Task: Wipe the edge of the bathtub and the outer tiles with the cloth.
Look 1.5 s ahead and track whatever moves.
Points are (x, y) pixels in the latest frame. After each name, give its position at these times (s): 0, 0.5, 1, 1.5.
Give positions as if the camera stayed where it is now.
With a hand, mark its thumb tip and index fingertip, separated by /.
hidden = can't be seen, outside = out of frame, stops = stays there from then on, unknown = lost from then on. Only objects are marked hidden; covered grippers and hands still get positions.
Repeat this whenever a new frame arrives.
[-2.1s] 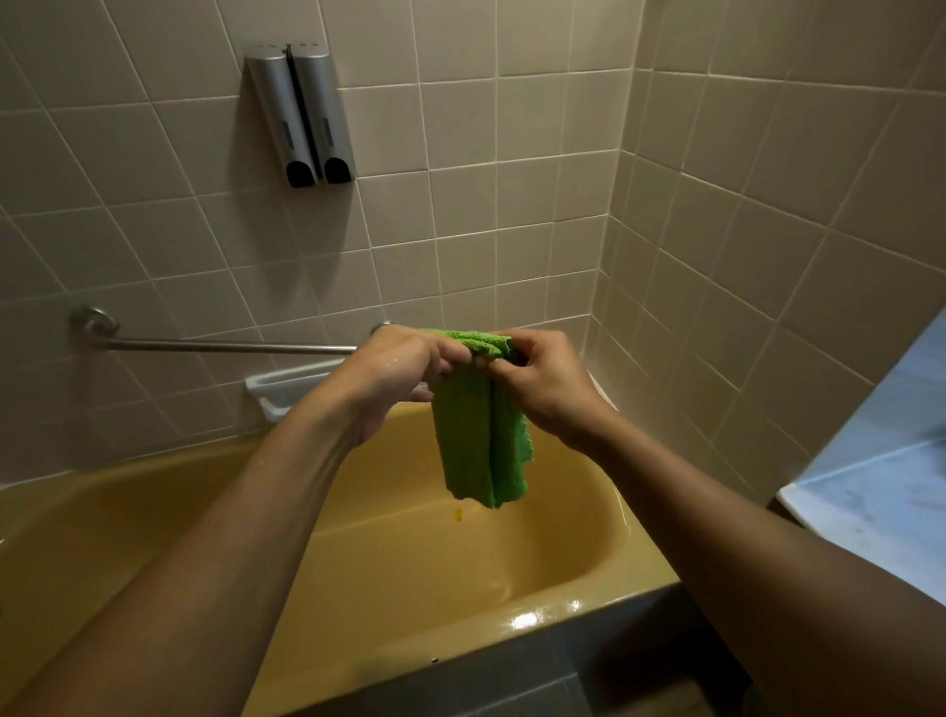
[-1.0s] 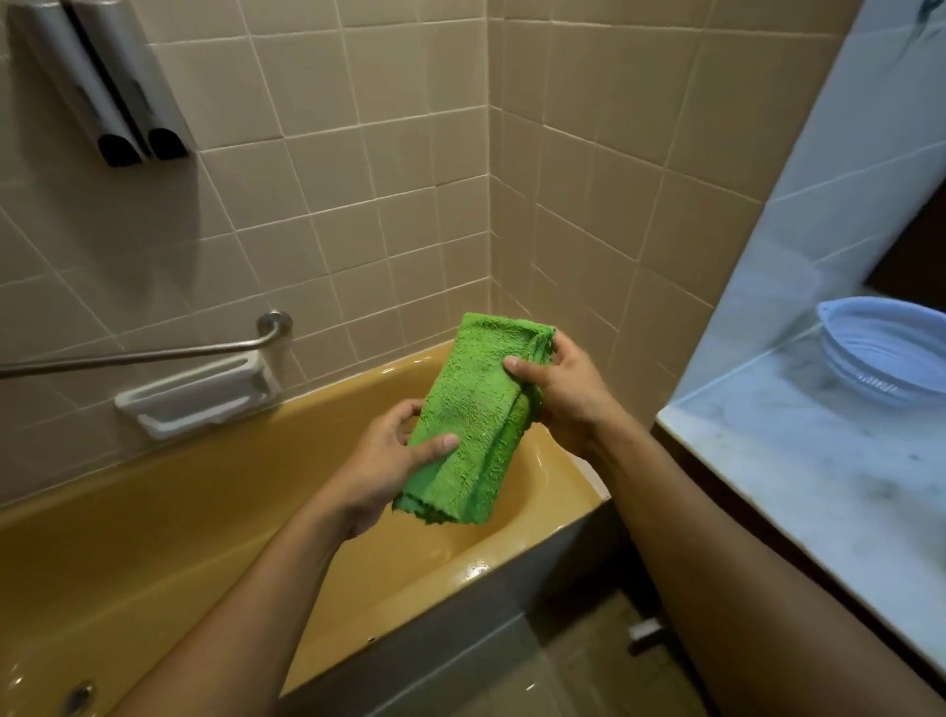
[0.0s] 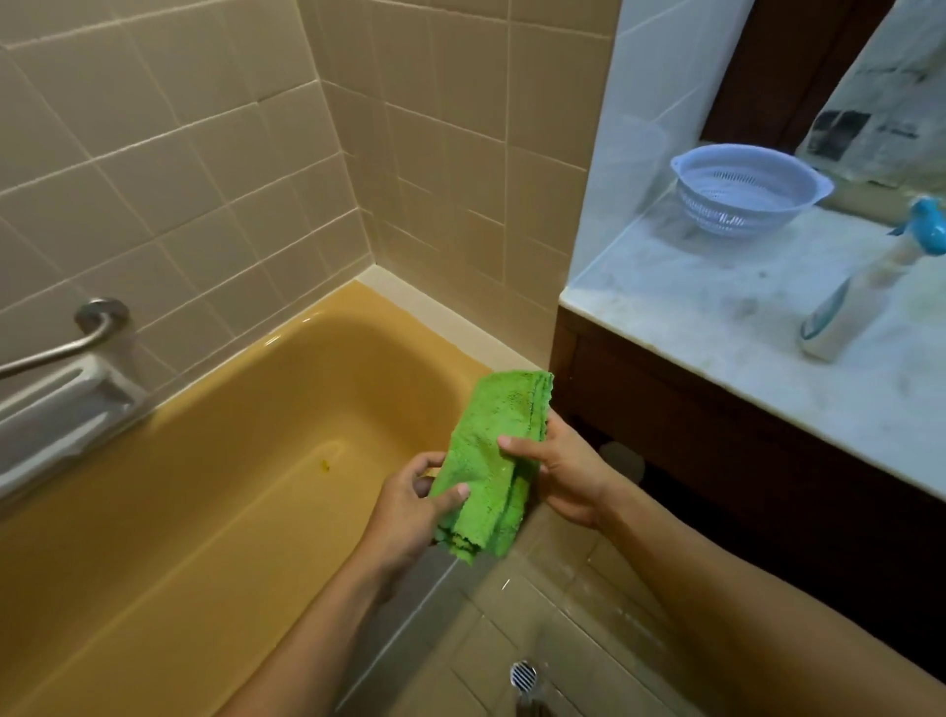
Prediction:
green cleaning cloth: (491, 464) (513, 469) (501, 457) (520, 450)
left hand: (467, 489)/(463, 462) (480, 486)/(484, 464) (454, 505)/(460, 461) (453, 496)/(464, 470)
right hand: (497, 449)/(499, 413) (520, 458)/(520, 440) (511, 446)/(509, 435) (519, 443)/(520, 428)

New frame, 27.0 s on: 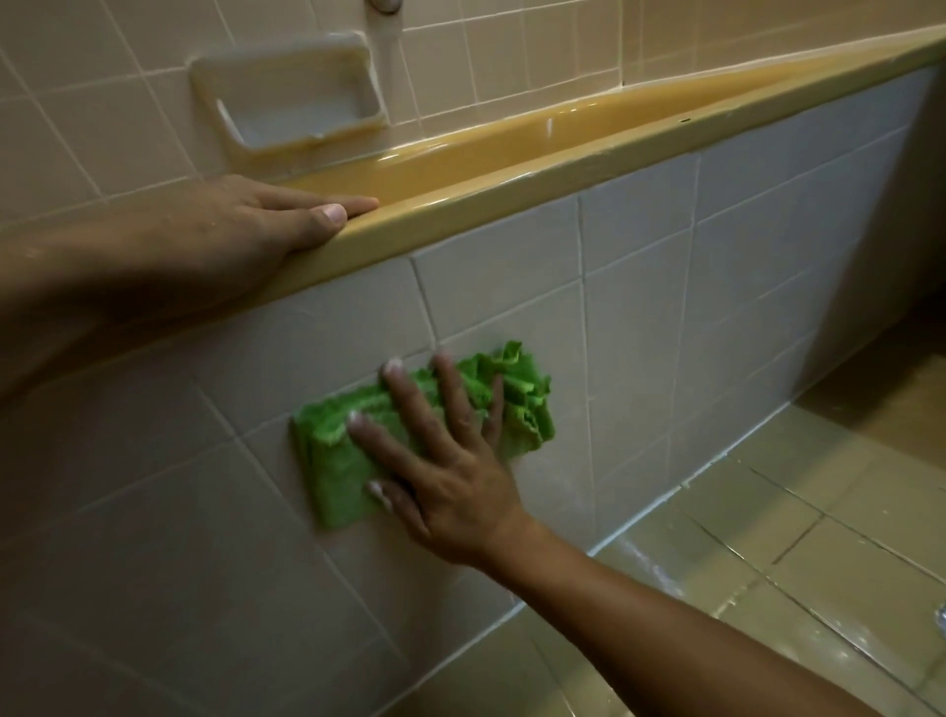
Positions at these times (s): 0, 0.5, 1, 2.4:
green cleaning cloth: hidden hidden (558, 379) (422, 522)

